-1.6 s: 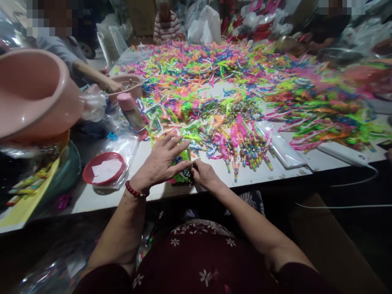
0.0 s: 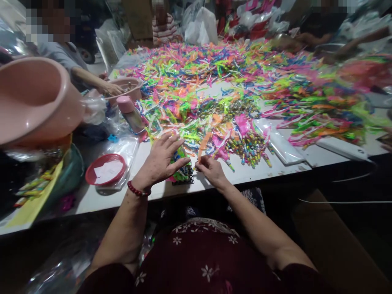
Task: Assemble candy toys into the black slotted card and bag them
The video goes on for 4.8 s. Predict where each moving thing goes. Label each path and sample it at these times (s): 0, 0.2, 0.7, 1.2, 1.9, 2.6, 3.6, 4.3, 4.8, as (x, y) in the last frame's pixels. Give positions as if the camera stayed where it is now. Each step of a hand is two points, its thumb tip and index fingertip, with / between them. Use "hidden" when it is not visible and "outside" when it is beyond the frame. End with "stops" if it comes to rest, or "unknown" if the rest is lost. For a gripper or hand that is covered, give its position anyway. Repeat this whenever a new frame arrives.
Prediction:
black slotted card filled with colorful candy toys: (181, 169) (182, 169) (181, 171) (182, 170) (182, 170) (181, 171) (181, 172) (180, 169) (173, 160)
orange candy toy: (204, 145) (197, 153) (186, 164) hidden hidden hidden hidden hidden hidden
pink candy toy: (217, 145) (217, 145) (217, 145) (217, 145) (187, 164) (185, 168) hidden hidden hidden
pink candy toy: (224, 155) (224, 155) (224, 155) (224, 155) (224, 155) (224, 155) (194, 165) (186, 167) hidden
left hand: (189, 159)/(187, 140) (189, 160)/(187, 140) (188, 156)/(186, 141) (187, 154)/(186, 141) (188, 155)/(186, 141) (187, 154)/(186, 142) (182, 153)/(186, 142) (184, 149)/(186, 140) unknown
right hand: (196, 163)/(198, 162) (194, 167)/(195, 167) (192, 170)/(191, 167) (211, 156)/(214, 151) (194, 173)/(193, 174) (195, 172)/(194, 169) (194, 176)/(195, 177) (192, 177)/(191, 176) (251, 159)/(251, 155)

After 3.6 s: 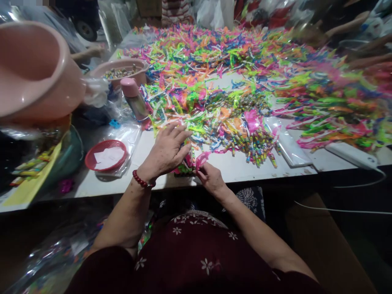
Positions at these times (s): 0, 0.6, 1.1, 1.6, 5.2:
black slotted card filled with colorful candy toys: (184, 164) (185, 161) (179, 151) stops
pink candy toy: (203, 158) (194, 161) hidden hidden hidden
right hand: (197, 170)/(198, 171) (195, 171)/(194, 169) (258, 157)/(258, 153) (288, 149)/(284, 151) (253, 177)/(249, 180)

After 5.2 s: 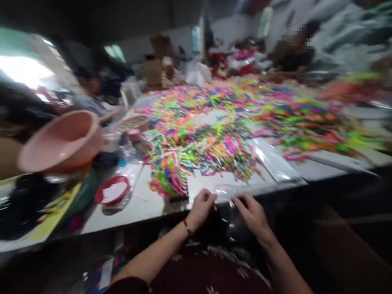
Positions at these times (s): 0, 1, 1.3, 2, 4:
black slotted card filled with colorful candy toys: (168, 178) (168, 178) (168, 178) (168, 178) (178, 191)
clear plastic bag: (225, 211) (226, 214) (235, 208) (212, 206) (215, 160)
left hand: (221, 194)/(214, 201) (224, 202)/(213, 209) (219, 200)/(209, 208) (216, 209)/(207, 218) (172, 200)/(172, 195)
right hand: (230, 194)/(232, 199) (231, 204)/(232, 209) (250, 196)/(251, 198) (211, 216)/(216, 210) (205, 167)/(205, 169)

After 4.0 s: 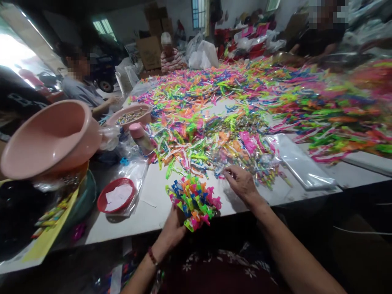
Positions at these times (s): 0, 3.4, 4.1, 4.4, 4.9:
black slotted card filled with colorful candy toys: (194, 202) (199, 223) (202, 234) (200, 234) (204, 223)
clear plastic bag: (236, 162) (216, 195) (212, 196) (204, 193) (204, 193)
left hand: (186, 210)/(184, 202) (190, 192)/(187, 194) (182, 204)/(181, 215) (184, 222)/(178, 230) (182, 213)/(184, 213)

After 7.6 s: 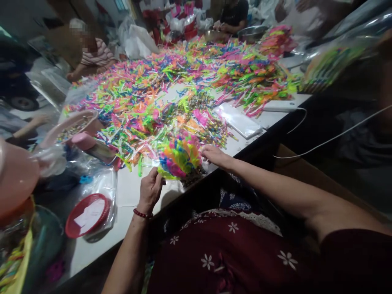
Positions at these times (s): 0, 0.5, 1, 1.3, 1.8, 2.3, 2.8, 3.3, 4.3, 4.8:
black slotted card filled with colorful candy toys: (180, 159) (180, 162) (175, 154) (168, 151) (143, 181) (144, 183) (130, 192) (138, 188) (144, 182) (145, 183)
clear plastic bag: (179, 163) (181, 157) (174, 152) (164, 144) (152, 179) (160, 188) (146, 197) (154, 194) (161, 187) (162, 188)
white paper slip: hidden hidden hidden hidden hidden hidden hidden (85, 213) (87, 207) (57, 210)
left hand: (163, 173)/(162, 180) (170, 164)/(166, 164) (153, 151)/(151, 155) (121, 133)/(119, 139) (116, 166)/(122, 165) (91, 214)/(90, 213) (88, 214)/(90, 212) (77, 211)/(81, 217) (86, 209)/(83, 210) (56, 214)/(62, 216)
right hand: (203, 156)/(202, 154) (196, 156)/(198, 156) (189, 135)/(192, 140) (176, 111)/(179, 117) (157, 157)/(158, 138) (146, 162)/(154, 155) (125, 179)/(148, 168) (138, 176)/(153, 167) (150, 170)/(157, 169) (148, 169)/(159, 167)

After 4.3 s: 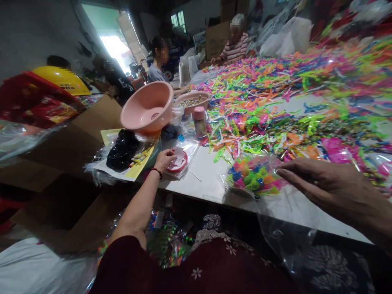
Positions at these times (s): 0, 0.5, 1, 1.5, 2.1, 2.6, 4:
black slotted card filled with colorful candy toys: (255, 176) (256, 177) (269, 170) (281, 179) (288, 178) (265, 171) (267, 169)
clear plastic bag: (273, 194) (274, 197) (270, 165) (284, 180) (289, 175) (267, 163) (271, 158)
white paper slip: (178, 155) (169, 145) outside (299, 185) (269, 161) (259, 160) (278, 161)
left hand: (177, 156)/(175, 155) (167, 147)/(168, 150) (313, 235)/(335, 242) (257, 155)/(250, 159) (265, 157)/(249, 160) (240, 145)/(223, 124) (270, 147)/(276, 142)
right hand: (279, 172)/(275, 174) (279, 170)/(278, 174) (275, 143)/(285, 160) (305, 134)/(304, 150) (305, 131)/(303, 147) (287, 101)/(288, 118) (286, 101)/(290, 116)

